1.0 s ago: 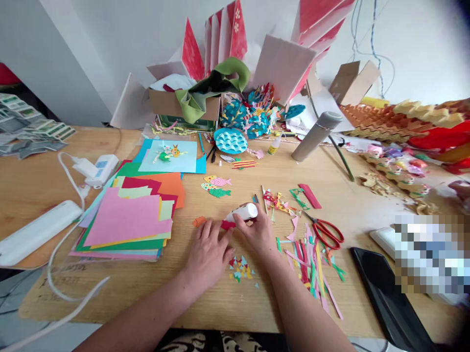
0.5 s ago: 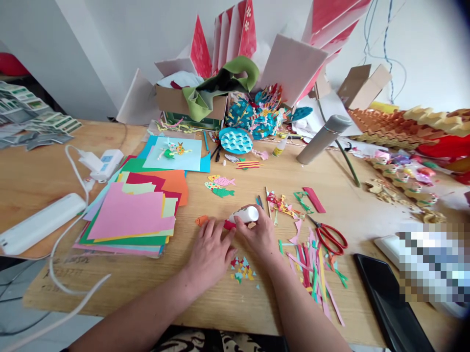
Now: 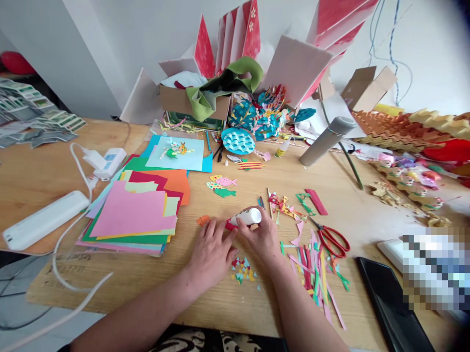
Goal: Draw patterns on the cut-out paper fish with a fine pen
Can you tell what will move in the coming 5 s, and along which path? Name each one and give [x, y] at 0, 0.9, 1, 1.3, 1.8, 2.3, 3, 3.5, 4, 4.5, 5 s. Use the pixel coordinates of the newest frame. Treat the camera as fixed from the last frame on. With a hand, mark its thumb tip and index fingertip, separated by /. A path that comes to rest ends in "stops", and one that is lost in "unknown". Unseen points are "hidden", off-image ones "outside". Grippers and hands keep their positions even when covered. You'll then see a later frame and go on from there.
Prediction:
left hand: [235, 248]/[235, 230] [219, 244]/[227, 232] [219, 244]/[227, 232] [225, 250]/[233, 233] [230, 252]/[237, 233] stops

